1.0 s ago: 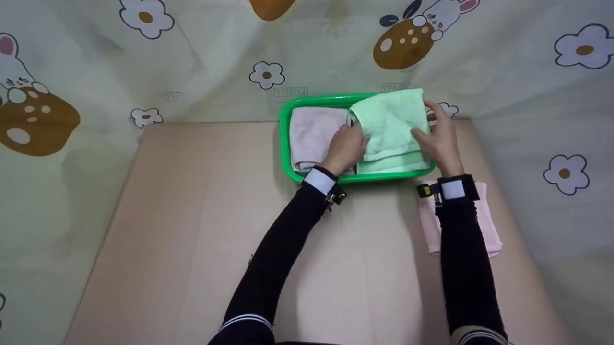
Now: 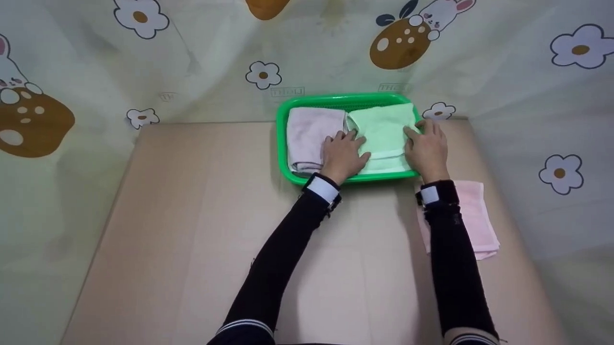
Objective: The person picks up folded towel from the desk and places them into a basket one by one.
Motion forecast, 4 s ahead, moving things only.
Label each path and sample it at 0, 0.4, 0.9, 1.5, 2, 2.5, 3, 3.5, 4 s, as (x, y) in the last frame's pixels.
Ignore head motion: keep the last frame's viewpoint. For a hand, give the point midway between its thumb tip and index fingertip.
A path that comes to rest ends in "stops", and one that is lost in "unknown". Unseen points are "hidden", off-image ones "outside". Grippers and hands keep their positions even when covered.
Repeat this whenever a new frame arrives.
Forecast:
pink folded towel: (462, 219) (462, 219) (462, 219) (462, 219) (448, 219) (390, 223) (355, 228) (354, 231) (344, 232)
left hand: (364, 147) (363, 148) (365, 146) (309, 151) (302, 155) (300, 157) (293, 177) (324, 236) (311, 224)
right hand: (404, 134) (401, 136) (403, 134) (470, 168) (462, 200) (406, 194) (370, 194) (360, 203) (359, 222)

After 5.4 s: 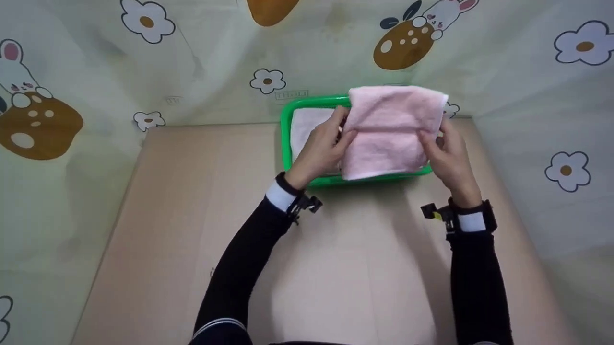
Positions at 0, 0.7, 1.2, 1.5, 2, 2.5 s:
left hand: (350, 129) (372, 134) (368, 140) stops

